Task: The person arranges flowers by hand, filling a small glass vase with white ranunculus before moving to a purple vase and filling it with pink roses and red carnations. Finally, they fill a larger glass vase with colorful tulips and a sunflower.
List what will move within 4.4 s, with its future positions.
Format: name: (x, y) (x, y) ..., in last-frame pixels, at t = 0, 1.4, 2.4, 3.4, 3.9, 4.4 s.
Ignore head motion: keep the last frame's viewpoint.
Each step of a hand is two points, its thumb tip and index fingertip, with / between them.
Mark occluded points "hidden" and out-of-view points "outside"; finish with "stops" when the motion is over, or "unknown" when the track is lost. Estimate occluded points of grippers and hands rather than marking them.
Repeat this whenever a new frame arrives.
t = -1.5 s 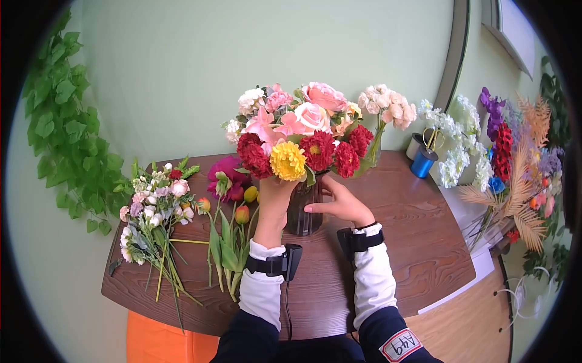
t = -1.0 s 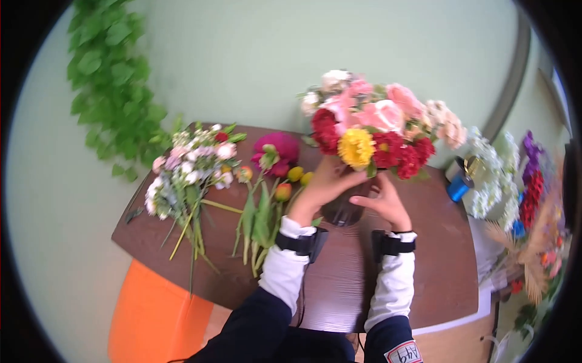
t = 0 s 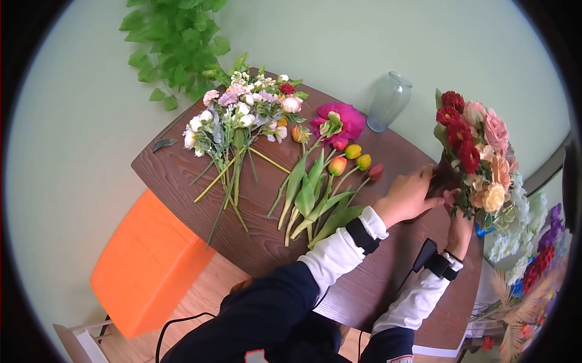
dark purple vase with mixed bouquet: (440, 184) (427, 205) (429, 199) (429, 191) stops
left hand: (437, 199)/(433, 166) (433, 190)/(432, 180) (424, 195)/(423, 167) (428, 196)/(430, 165) (428, 196)/(429, 163) (424, 196)/(423, 158)
right hand: (445, 198)/(454, 187) (438, 199)/(441, 189) (439, 193)/(446, 182) (436, 192)/(442, 180) stops

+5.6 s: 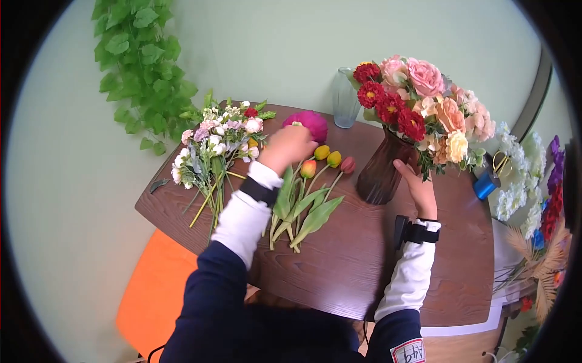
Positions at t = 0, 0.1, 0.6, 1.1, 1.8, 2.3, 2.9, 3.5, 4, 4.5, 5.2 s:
dark purple vase with mixed bouquet: (386, 168) (386, 168) (386, 168) (386, 168) (386, 168) (386, 168) (389, 170) (384, 200) stops
large magenta peony: (306, 126) (306, 126) (311, 130) (256, 48) (336, 77) (476, 125) hidden hidden hidden (507, 30) (502, 29)
orange tulip: (272, 183) (272, 183) (272, 183) (266, 153) (278, 162) (284, 168) stops
left hand: (316, 148)/(306, 144) (292, 146)/(284, 145) (284, 149)/(281, 149) (265, 97)/(267, 94) (332, 149)/(339, 144) (392, 169)/(388, 154) (409, 165)/(393, 132) (386, 186)/(398, 172) (398, 195)/(403, 174) (399, 199)/(398, 177) (396, 182)/(406, 172)
right hand: (397, 163)/(404, 152) (397, 164)/(405, 147) (397, 162)/(406, 146) (397, 163)/(404, 146) (379, 190)/(382, 171) (435, 178)/(441, 167) unknown

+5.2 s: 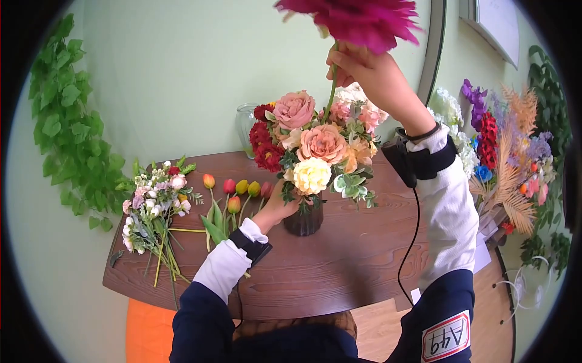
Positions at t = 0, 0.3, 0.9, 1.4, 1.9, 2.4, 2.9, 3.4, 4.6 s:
dark purple vase with mixed bouquet: (304, 208) (304, 208) (304, 208) (304, 208) (304, 208) (304, 208) (304, 208) (304, 208) (295, 153)
large magenta peony: (353, 21) (325, 43) (336, 97) (350, 93) (344, 105) (329, 99) (324, 98) (330, 106) (313, 72)
left hand: (305, 188)/(311, 177) (307, 189)/(312, 177) (307, 193)/(313, 182) (317, 195)/(315, 175) (318, 194)/(314, 174) (306, 193)/(314, 181) (314, 198)/(310, 181) (313, 196)/(309, 178) (299, 162)/(286, 151)
right hand: (333, 59)/(330, 66) (323, 93)/(321, 94) (329, 136)/(319, 119) (345, 105)/(360, 44) (351, 125)/(347, 111) (346, 122)/(345, 102) (345, 111)/(332, 99) (359, 125)/(351, 119) (288, 170)/(308, 149)

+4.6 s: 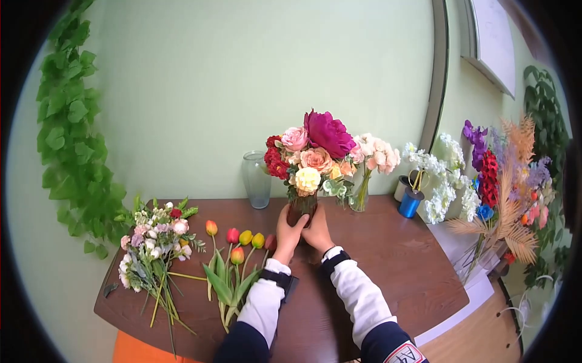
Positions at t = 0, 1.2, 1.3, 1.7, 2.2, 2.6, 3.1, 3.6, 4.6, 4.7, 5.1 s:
dark purple vase with mixed bouquet: (303, 207) (300, 192) stops
clear blue-gray glass vase: (256, 180) (256, 180) (256, 180) (256, 180) (256, 180) (256, 180) (252, 180) (246, 193) (311, 247) (307, 246) (312, 248)
left hand: (306, 216)/(293, 205) (267, 214)/(265, 211) (267, 214)/(265, 211) (267, 214)/(265, 211) (262, 213)/(260, 210) (257, 211)/(255, 209) (251, 214)/(249, 210) (245, 213)/(246, 212) (283, 214)/(307, 210) (292, 219)/(312, 210) (311, 217)/(321, 209)
right hand: (294, 224)/(315, 203) (292, 204)/(313, 183) (291, 204)/(312, 183) (289, 205)/(310, 183) (288, 204)/(309, 182) (275, 205)/(288, 189) (249, 179)/(257, 157) (256, 209)/(259, 193) (327, 261)/(332, 237) (325, 261)/(330, 235) (315, 238)/(327, 230)

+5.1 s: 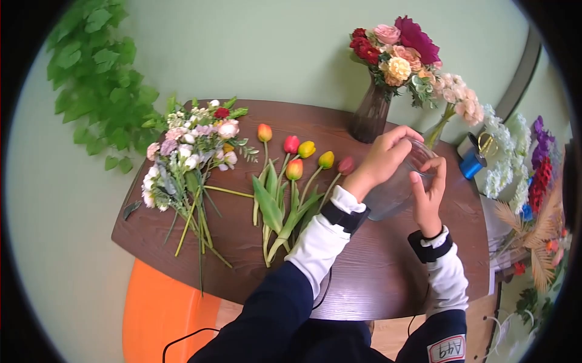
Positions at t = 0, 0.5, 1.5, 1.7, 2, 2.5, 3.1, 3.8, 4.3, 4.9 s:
orange tulip: (265, 169) (265, 169) (265, 169) (265, 169) (265, 169) (265, 169) (259, 162) (343, 69) (396, 107) (414, 160)
left hand: (409, 146)/(420, 141) (400, 148)/(410, 140) (273, 162)/(271, 159) (272, 183)/(267, 180) (269, 185)/(268, 179) (239, 174)/(239, 173) (257, 168)/(258, 166) (369, 87)/(356, 64) (416, 137)/(412, 122) (408, 155)/(407, 145)
right hand: (410, 173)/(422, 168) (417, 178)/(423, 166) (419, 178)/(426, 174) (418, 178)/(426, 173) (417, 179)/(425, 172) (416, 180)/(424, 172) (418, 180)/(424, 171) (406, 186)/(421, 151) stops

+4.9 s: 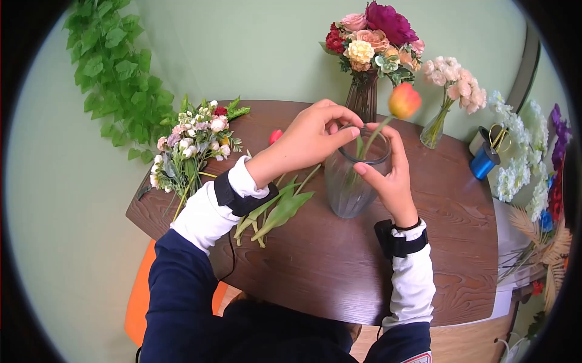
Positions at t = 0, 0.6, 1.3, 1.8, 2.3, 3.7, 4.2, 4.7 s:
yellow tulip: (260, 173) (260, 173) (244, 154) (210, 99) (232, 46) (369, 125) (377, 130) (367, 121)
left hand: (354, 135)/(357, 125) (261, 153)/(259, 150) (245, 147)/(244, 146) (206, 87)/(205, 81) (203, 31)/(204, 23) (367, 127)/(366, 117) (374, 124)/(370, 112) (374, 125)/(383, 113)

